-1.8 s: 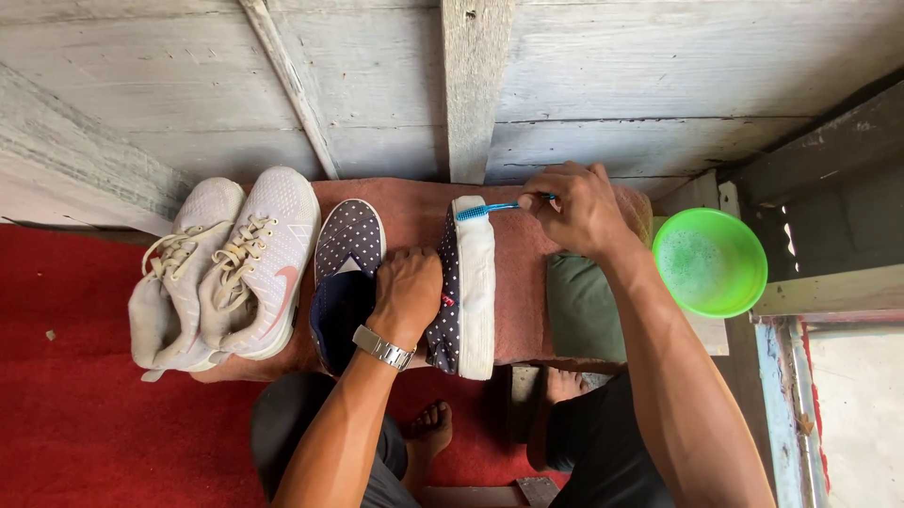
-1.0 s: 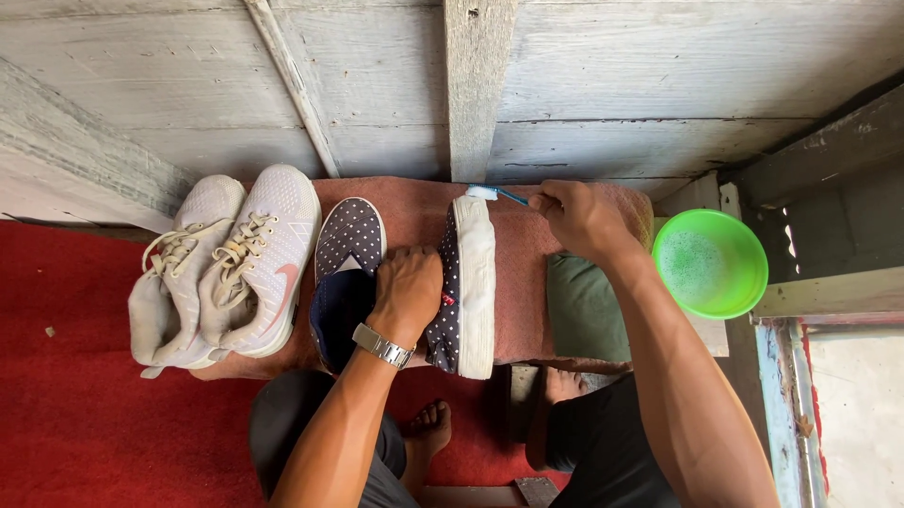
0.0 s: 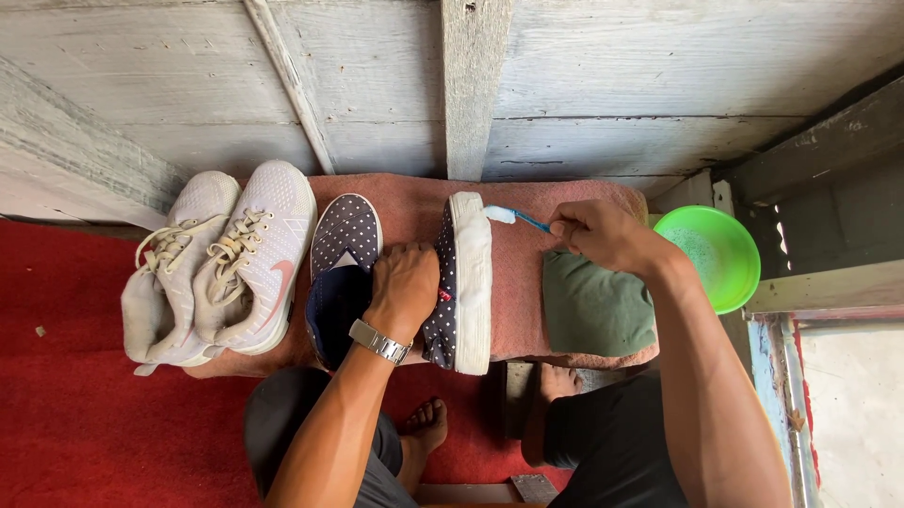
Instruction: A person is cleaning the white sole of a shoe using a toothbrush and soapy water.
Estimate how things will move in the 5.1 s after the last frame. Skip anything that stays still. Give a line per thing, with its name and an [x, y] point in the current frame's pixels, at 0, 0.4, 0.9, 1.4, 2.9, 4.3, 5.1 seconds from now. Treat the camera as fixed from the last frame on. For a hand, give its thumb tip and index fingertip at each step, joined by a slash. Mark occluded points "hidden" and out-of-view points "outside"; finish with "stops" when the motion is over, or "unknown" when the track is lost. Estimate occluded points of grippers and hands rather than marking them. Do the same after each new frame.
blue toothbrush: [525, 219] [514, 207] [527, 211] [532, 266] [513, 237] [510, 238] [506, 225]
right hand: [563, 228]/[568, 248] [548, 215]/[545, 229] [551, 233]/[543, 249] [545, 274]/[545, 296] [540, 249]/[534, 240] [535, 239]/[527, 232] [532, 224]/[518, 216]

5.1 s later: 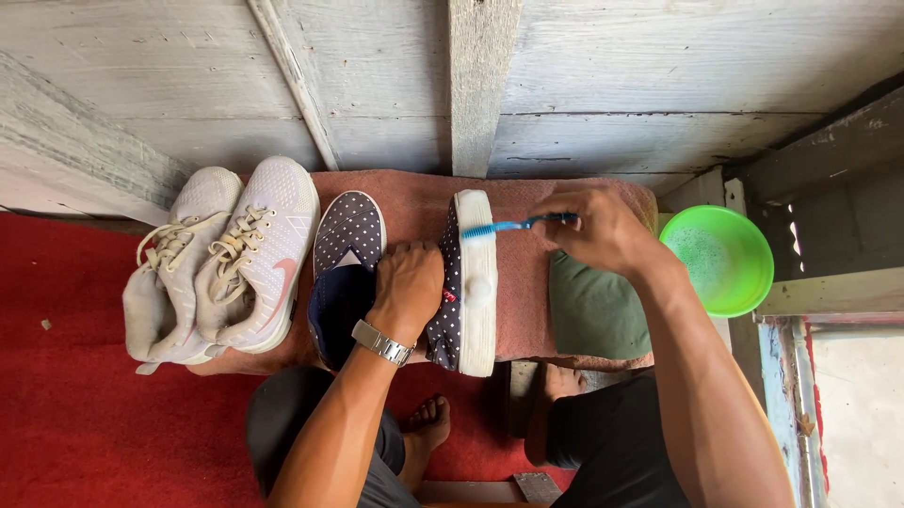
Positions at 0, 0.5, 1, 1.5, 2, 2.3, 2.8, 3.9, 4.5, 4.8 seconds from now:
blue toothbrush: [513, 226] [498, 180] [502, 202] [499, 182] [515, 224] [509, 195] [514, 220] [504, 192] [501, 176] [497, 182]
right hand: [540, 224]/[525, 216] [528, 185]/[524, 182] [526, 200]/[520, 194] [525, 189]/[527, 186] [534, 225]/[524, 216] [530, 201]/[526, 188] [538, 219]/[526, 207] [528, 193]/[523, 187] [527, 187]/[526, 179] [521, 185]/[520, 184]

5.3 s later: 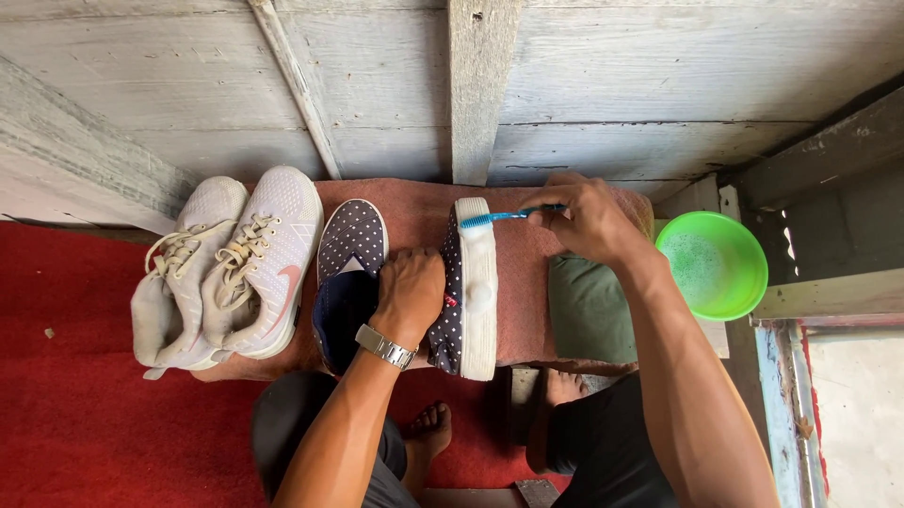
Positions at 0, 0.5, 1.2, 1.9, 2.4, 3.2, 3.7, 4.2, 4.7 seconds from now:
blue toothbrush: [508, 214] [511, 222] [509, 205] [510, 222] [519, 212] [524, 216] [513, 233] [512, 222] [511, 237]
right hand: [529, 213]/[521, 206] [526, 222]/[518, 215] [528, 205]/[525, 198] [534, 223]/[520, 213] [542, 219]/[529, 207] [544, 223]/[534, 213] [532, 232]/[524, 227] [534, 222]/[527, 217] [530, 231]/[523, 227]

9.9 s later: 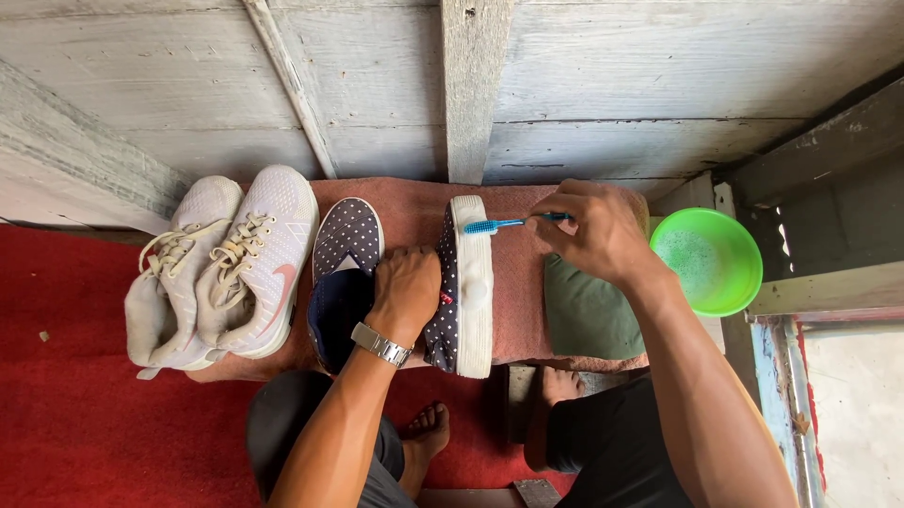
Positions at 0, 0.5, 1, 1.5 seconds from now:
blue toothbrush: [514, 222] [505, 217] [499, 192] [497, 183]
right hand: [535, 227]/[527, 219] [525, 218]/[524, 212] [520, 195]/[520, 193] [518, 183]/[521, 185]

